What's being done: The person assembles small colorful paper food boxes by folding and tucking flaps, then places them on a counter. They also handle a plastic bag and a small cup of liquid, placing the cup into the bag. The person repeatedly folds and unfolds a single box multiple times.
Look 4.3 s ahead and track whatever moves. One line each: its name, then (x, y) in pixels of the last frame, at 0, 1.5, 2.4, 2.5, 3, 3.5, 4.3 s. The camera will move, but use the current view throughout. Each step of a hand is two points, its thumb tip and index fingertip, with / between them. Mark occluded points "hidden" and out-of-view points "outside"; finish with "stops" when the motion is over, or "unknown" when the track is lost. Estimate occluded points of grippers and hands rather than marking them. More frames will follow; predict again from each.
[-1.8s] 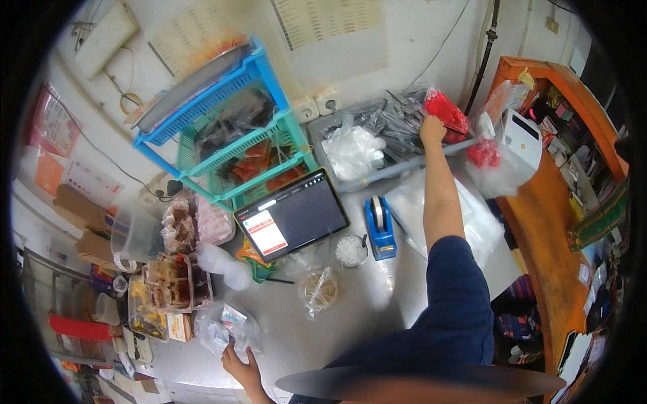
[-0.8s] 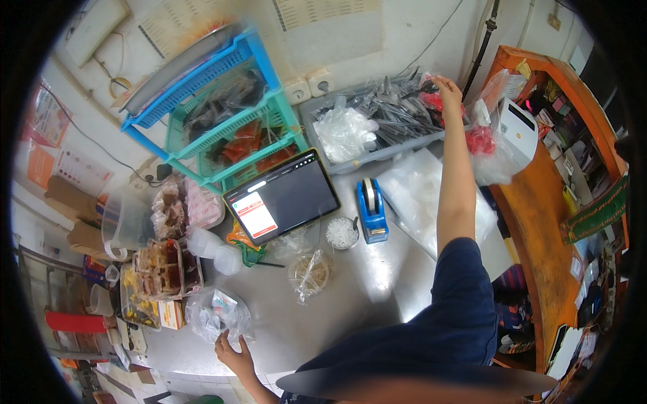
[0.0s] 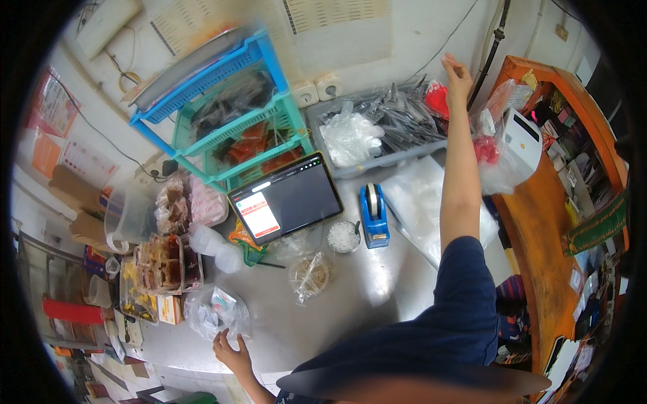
black plastic utensils: hidden (279, 181) (207, 321) (215, 326) (210, 314) hidden hidden
left hand: (239, 337)/(226, 330) (254, 332)/(236, 320) (203, 305)/(210, 303) (200, 304)/(209, 300) (196, 316)/(192, 316) (192, 304)/(170, 301) (458, 352)/(466, 333)
right hand: (443, 61)/(446, 62) (259, 114)/(260, 119) (217, 324)/(212, 315) (227, 328)/(224, 319) (220, 323)/(215, 306) (220, 335)/(212, 327) (451, 370)/(454, 365)

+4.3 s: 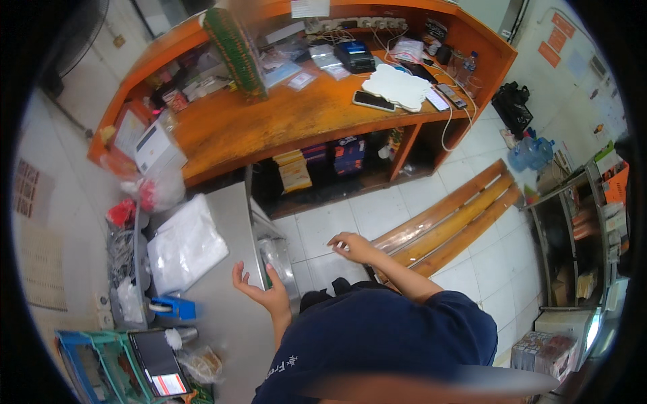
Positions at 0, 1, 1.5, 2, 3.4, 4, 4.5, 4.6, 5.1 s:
stack of flat white-backed box blanks: (397, 88) (392, 80) (367, 86) hidden (396, 208) (396, 208) (381, 200) (379, 204) (379, 213)
left hand: (266, 268)/(237, 265) (327, 114)/(326, 110) (322, 125)/(323, 126) (312, 219)/(312, 229) (371, 215)/(352, 215) (368, 217)/(358, 218) (362, 213)/(355, 216) (363, 213)/(355, 217) (360, 217)/(344, 228)
right hand: (335, 248)/(332, 244) (414, 109)/(419, 111) (406, 105)/(402, 99) (369, 201)/(370, 209) (396, 191)/(397, 175) (399, 189)/(399, 183) (383, 170)/(379, 167) (378, 175)/(373, 173) (379, 185)/(377, 177)

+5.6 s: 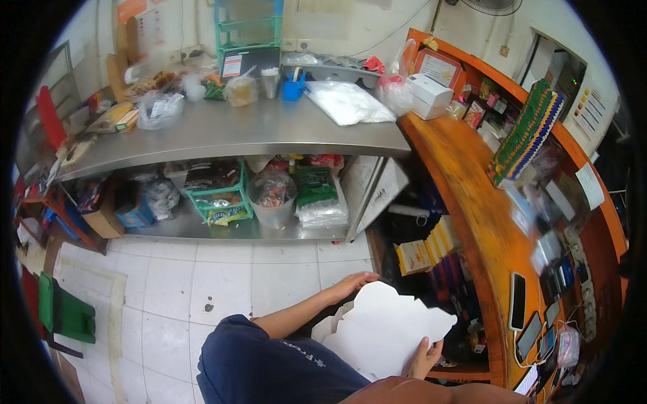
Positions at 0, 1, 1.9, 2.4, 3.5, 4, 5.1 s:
stack of flat white-backed box blanks: (384, 333) hidden outside stops
colorful paper food box: hidden (359, 298) (417, 259) (419, 258) (355, 306) (363, 327) (384, 321)
left hand: (366, 272)/(376, 280) (358, 271)/(363, 271) (376, 318)/(360, 315) (376, 332)/(364, 283) (350, 322)/(366, 322) (346, 326)/(361, 316) (386, 294)/(392, 303)
right hand: (424, 338)/(434, 328) (377, 283)/(388, 269) (399, 300)/(397, 286) (402, 308)/(397, 292) (363, 329)/(365, 315) (370, 330)/(370, 316) (376, 364)/(379, 330)

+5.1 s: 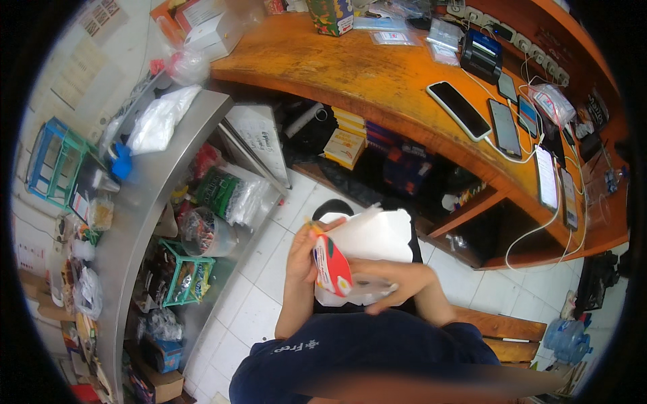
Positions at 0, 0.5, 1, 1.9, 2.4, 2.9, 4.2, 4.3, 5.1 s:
stack of flat white-backed box blanks: (378, 240) (378, 240) (378, 240) (378, 240) (378, 240) (362, 254) (366, 273) stops
colorful paper food box: (341, 263) (382, 210) (365, 211) (375, 263) (354, 255) (392, 55) (411, 35) stops
colorful paper food box: hidden hidden hidden hidden hidden hidden (368, 279) (367, 280) (350, 262)
left hand: (320, 237)/(334, 236) (362, 244)/(352, 242) (356, 249)/(322, 191) (346, 250)/(359, 244) (332, 237)/(341, 222) (365, 297)/(371, 254) (350, 271)/(324, 251) (350, 270)/(314, 248) (332, 241)/(338, 238)
right hand: (372, 304)/(342, 278) (383, 232)/(381, 215) (374, 238)/(365, 224) (373, 253)/(372, 244) (364, 246)/(357, 241) (383, 180)/(386, 165) (391, 289)/(389, 286) (392, 286)/(391, 289) (368, 235)/(367, 227)

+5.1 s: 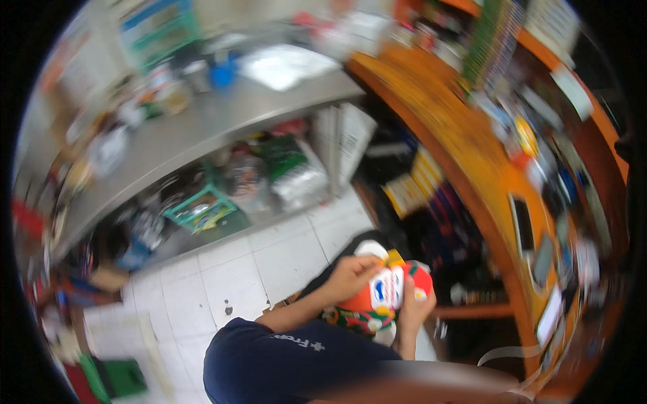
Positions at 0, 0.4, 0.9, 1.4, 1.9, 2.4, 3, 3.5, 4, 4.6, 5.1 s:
colorful paper food box: (380, 293) (347, 247) (399, 207) (374, 200) (359, 270) (363, 288) (363, 283) (360, 303) (404, 276) (383, 275) (379, 303)
left hand: (379, 268)/(384, 268) (371, 291)/(375, 289) (367, 276)/(353, 276) (358, 286)/(313, 237) (335, 283)/(343, 264) (330, 311)/(343, 308) (344, 298)/(338, 260) (356, 279)/(368, 275) (385, 296)/(378, 293) (381, 294)/(378, 233) (373, 284)/(382, 285)
right hand: (407, 280)/(410, 274) (402, 268)/(389, 257) (397, 266)/(396, 251) (387, 258)/(386, 245) (351, 296)/(359, 271) (363, 298)/(364, 274) (358, 303)/(358, 286) (361, 339)/(349, 313) (393, 297)/(393, 286) (380, 295)/(382, 281) (384, 301)/(385, 291)

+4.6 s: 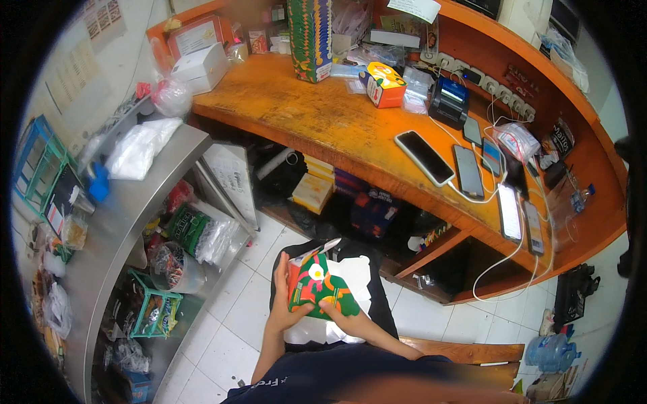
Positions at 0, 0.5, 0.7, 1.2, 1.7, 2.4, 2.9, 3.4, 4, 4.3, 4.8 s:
stack of flat white-backed box blanks: (339, 301) (339, 301) (339, 301) (339, 301) (325, 301) (316, 310) stops
colorful paper food box: (319, 283) (334, 307) (336, 312) (335, 312) (409, 50) (395, 69) stops
colorful paper food box: hidden hidden hidden hidden hidden (325, 293) (341, 299) (348, 238) (356, 231) (353, 234) (326, 283)
left hand: (319, 305)/(282, 254) (310, 299)/(318, 295) (308, 303)/(320, 298) (318, 297)/(320, 278) (340, 328)/(338, 293) (304, 289)/(272, 268) (314, 273)/(321, 266) (339, 289)/(329, 289) (341, 286)/(331, 285) (344, 287)/(334, 285) (314, 290)/(302, 244)
right hand: (322, 305)/(318, 290) (333, 306)/(330, 295) (336, 310)/(333, 297) (341, 302)/(336, 300) (441, 133)/(445, 114) (346, 304)/(341, 294) (349, 284)/(347, 270) (364, 278)/(361, 266) (374, 273)/(369, 257) (372, 276)/(369, 260) (336, 306)/(329, 289)

